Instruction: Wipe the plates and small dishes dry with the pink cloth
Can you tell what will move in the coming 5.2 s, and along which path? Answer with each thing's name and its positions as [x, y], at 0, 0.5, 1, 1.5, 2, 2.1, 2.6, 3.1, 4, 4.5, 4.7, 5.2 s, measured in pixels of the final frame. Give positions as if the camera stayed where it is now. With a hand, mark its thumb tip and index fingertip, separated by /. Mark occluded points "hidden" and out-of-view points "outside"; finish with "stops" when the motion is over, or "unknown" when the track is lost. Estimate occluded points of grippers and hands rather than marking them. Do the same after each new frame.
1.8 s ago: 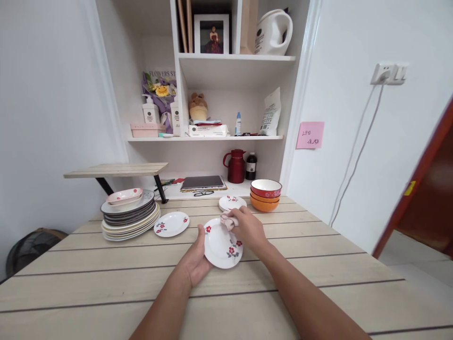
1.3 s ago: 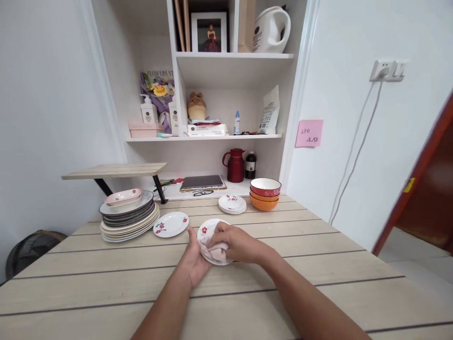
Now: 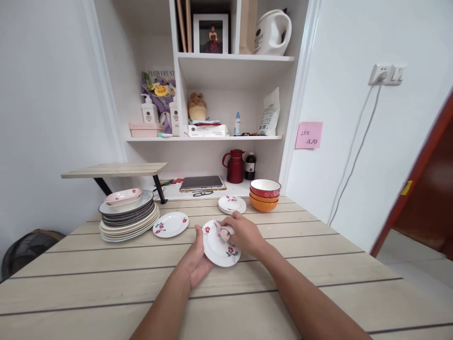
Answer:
pink cloth: [225, 232] [228, 256] [233, 223] [212, 240] [227, 229] [232, 234] [214, 239] [229, 252] [228, 252] [227, 224] [224, 224] [217, 234]
right hand: [230, 238]/[221, 227] [239, 260]/[219, 256] [236, 230]/[229, 221] [218, 243]/[203, 233] [234, 236]/[221, 225] [237, 240]/[228, 229] [217, 243]/[207, 234] [233, 260]/[224, 254] [231, 259]/[220, 254] [228, 229]/[223, 218] [227, 229]/[220, 217] [222, 241]/[207, 224]

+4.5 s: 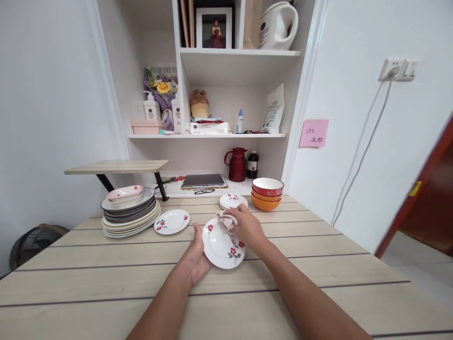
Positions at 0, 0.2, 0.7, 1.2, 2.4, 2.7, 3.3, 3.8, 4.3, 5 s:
pink cloth: [228, 222] [225, 222] [217, 232] [215, 245] [218, 237] [231, 261] [216, 236] [239, 227] [215, 243] [228, 228]
right hand: [229, 227]/[224, 216] [228, 227]/[221, 215] [222, 239]/[208, 222] [222, 250]/[203, 242] [224, 241]/[210, 228] [242, 261]/[219, 260] [221, 238]/[208, 227] [243, 234]/[231, 226] [223, 244]/[205, 235] [233, 232]/[222, 222]

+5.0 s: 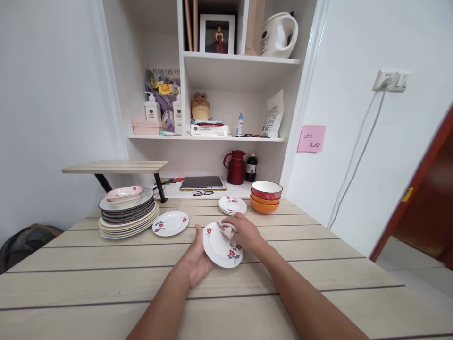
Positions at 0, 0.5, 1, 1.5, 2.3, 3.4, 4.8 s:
small white plate with red flowers: [223, 246] [220, 246] [224, 245] [220, 245] [221, 245] [216, 243] [219, 228]
pink cloth: [228, 230] [229, 252] [222, 232] [238, 259] [216, 248] [217, 255] [241, 222]
left hand: [204, 225]/[224, 226] [201, 226]/[224, 228] [205, 226]/[224, 225] [201, 225]/[226, 229] [203, 224]/[224, 227] [199, 226]/[220, 230] [207, 228]/[204, 221]
right hand: [233, 235]/[221, 224] [238, 258]/[217, 254] [227, 235]/[214, 224] [247, 261]/[227, 264] [225, 253]/[205, 246] [225, 274]/[205, 253] [232, 222]/[232, 212]

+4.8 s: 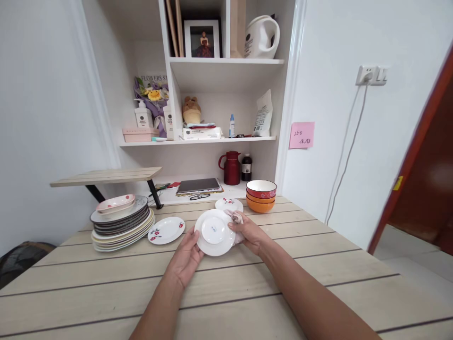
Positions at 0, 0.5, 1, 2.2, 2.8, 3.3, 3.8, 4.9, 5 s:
small white plate with red flowers: [215, 232] [217, 235] [222, 240] [207, 230] [211, 227] [204, 226] [219, 223] [229, 207] [228, 207]
pink cloth: [237, 225] [239, 229] [246, 209] [221, 234] [210, 245] [230, 237] [232, 246] [236, 226] [236, 225]
left hand: [203, 233]/[200, 226] [208, 237]/[207, 229] [211, 239]/[212, 230] [198, 233]/[195, 228] [202, 234]/[201, 230] [196, 233]/[193, 226] [208, 235]/[211, 227] [199, 238]/[204, 238] [199, 238]/[204, 237]
right hand: [227, 225]/[228, 215] [231, 223]/[232, 217] [242, 210]/[240, 200] [228, 241]/[214, 230] [212, 245]/[203, 236] [224, 234]/[224, 228] [227, 212]/[220, 233] [235, 213]/[231, 214] [236, 213]/[233, 214]

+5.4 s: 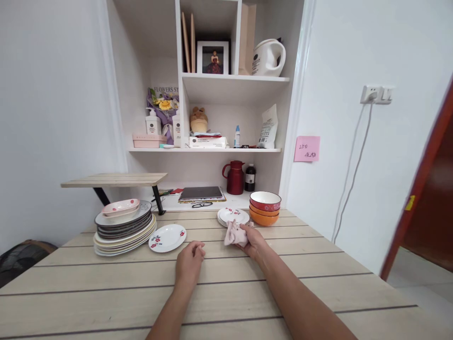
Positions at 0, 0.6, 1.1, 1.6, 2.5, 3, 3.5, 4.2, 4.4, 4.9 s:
small white plate with red flowers: [168, 238] [168, 238] [168, 238] [175, 240] [219, 256] [235, 250] [231, 262] [215, 248] stops
pink cloth: [236, 234] [235, 242] [234, 250] [234, 262] [231, 236] [236, 245] [230, 259] [216, 243] [215, 244] [211, 244]
left hand: [200, 246]/[205, 247] [195, 245]/[200, 243] [193, 252]/[193, 243] [193, 256]/[193, 246] [201, 242]/[205, 242] [203, 247]/[201, 245] [216, 257]/[212, 246] [201, 235]/[218, 232] [199, 234]/[223, 232] [191, 233]/[216, 230]
right hand: [239, 225]/[239, 224] [235, 231]/[238, 220] [231, 236]/[230, 229] [226, 244]/[223, 237] [235, 227]/[235, 215] [237, 228]/[237, 221] [231, 249]/[238, 242] [223, 235]/[227, 226] [222, 235]/[223, 225] [225, 241]/[219, 236]

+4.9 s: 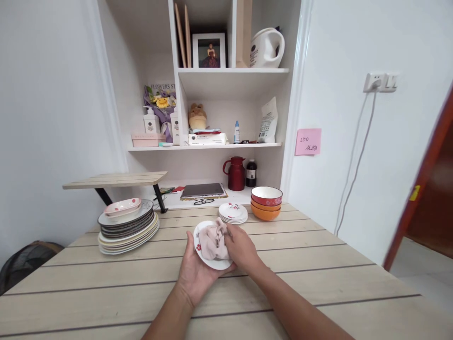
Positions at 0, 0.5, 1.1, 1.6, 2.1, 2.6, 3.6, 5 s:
small white plate with red flowers: [214, 246] [214, 246] [221, 258] [221, 258] [217, 253] [207, 247] stops
pink cloth: [213, 241] [213, 243] [214, 246] [211, 250] [209, 259] [212, 257] [218, 252] [209, 256]
left hand: [193, 231]/[218, 227] [193, 232]/[217, 229] [203, 235]/[229, 239] [205, 235]/[228, 239] [201, 234]/[224, 236] [194, 233]/[216, 233] [194, 232]/[216, 233] [197, 233]/[218, 235]
right hand: [227, 238]/[221, 232] [222, 238]/[218, 234] [223, 246]/[215, 236] [221, 246]/[209, 239] [220, 252]/[206, 245] [224, 256]/[209, 248] [228, 250]/[217, 248] [219, 259]/[209, 251]

